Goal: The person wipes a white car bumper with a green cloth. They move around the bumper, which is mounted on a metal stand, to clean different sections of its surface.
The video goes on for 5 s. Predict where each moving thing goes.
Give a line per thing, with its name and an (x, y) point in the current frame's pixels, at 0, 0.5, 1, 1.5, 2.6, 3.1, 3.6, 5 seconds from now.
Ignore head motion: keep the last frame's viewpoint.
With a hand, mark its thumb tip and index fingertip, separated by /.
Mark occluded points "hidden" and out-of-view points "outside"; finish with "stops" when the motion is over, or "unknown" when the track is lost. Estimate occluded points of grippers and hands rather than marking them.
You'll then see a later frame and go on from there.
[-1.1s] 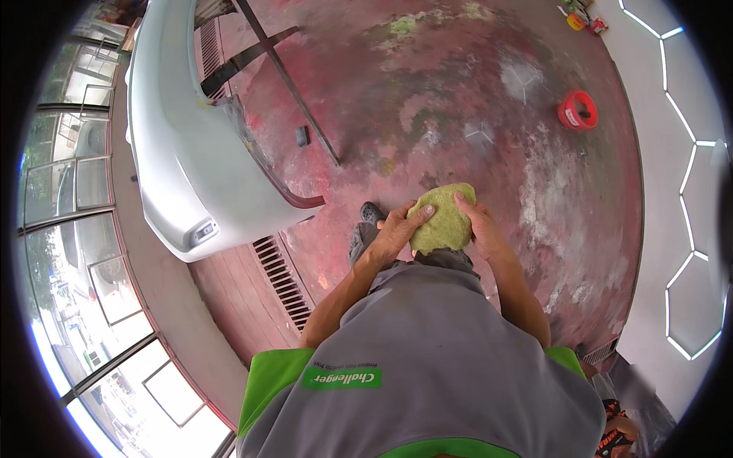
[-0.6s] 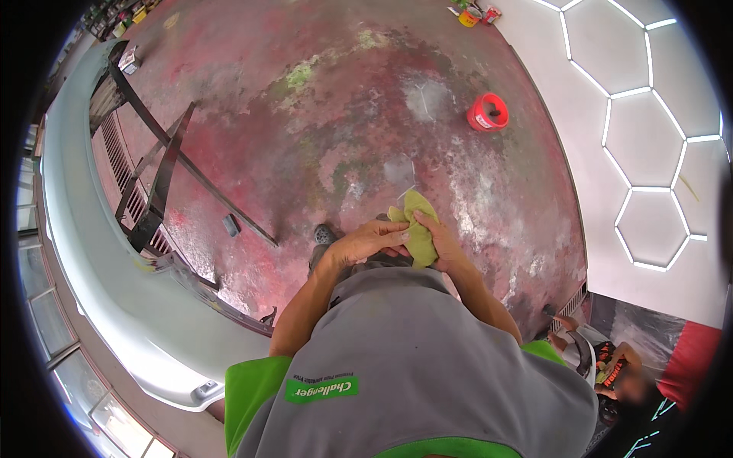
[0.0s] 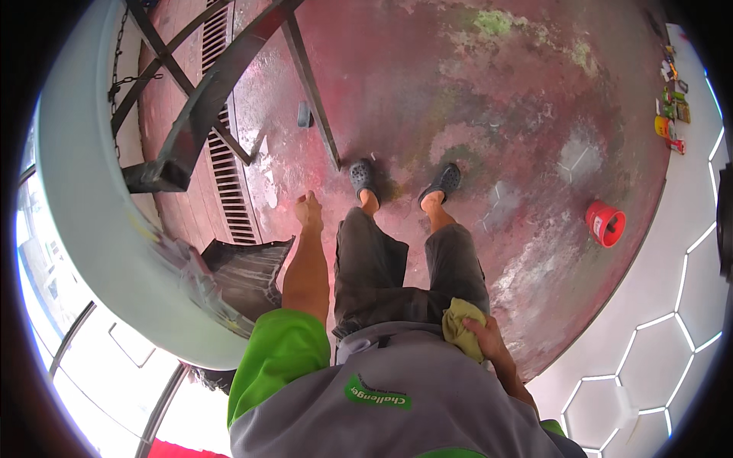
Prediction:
green cloth: (462, 325) (460, 354) (471, 337) (456, 336) (455, 315) (509, 319) (588, 271) (614, 235)
dark gray sanding block: (305, 113) (305, 113) (294, 118) (298, 154) (567, 138) (621, 230) stops
left hand: (310, 188)/(310, 191) (307, 143)/(296, 144) (307, 129)/(291, 128) (295, 158)/(299, 169) (600, 178)/(576, 160) (653, 265)/(642, 251) (625, 311)/(615, 307) (620, 290)/(618, 278)
right hand: (469, 318)/(463, 314) (454, 326)/(462, 321) (447, 305)/(457, 306) (458, 315)/(465, 314) (491, 333)/(485, 328) (540, 339)/(527, 333) (622, 340)/(613, 328) (515, 348)/(509, 342)

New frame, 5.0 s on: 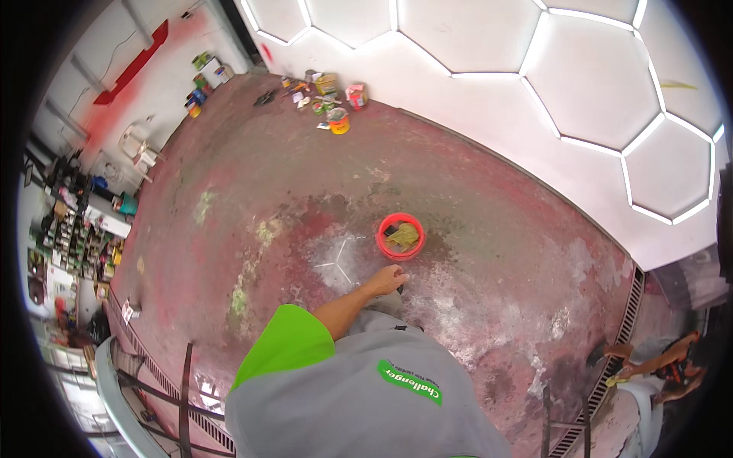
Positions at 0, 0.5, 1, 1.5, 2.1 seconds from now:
left hand: (405, 278)/(400, 273) (317, 341)/(316, 343) (268, 290)/(272, 293) (245, 327)/(250, 332) (143, 262)/(149, 263)
right hand: (471, 392)/(465, 394) (488, 327)/(487, 329) (390, 299)/(396, 300) (333, 233)/(340, 234) (126, 143)/(129, 146)

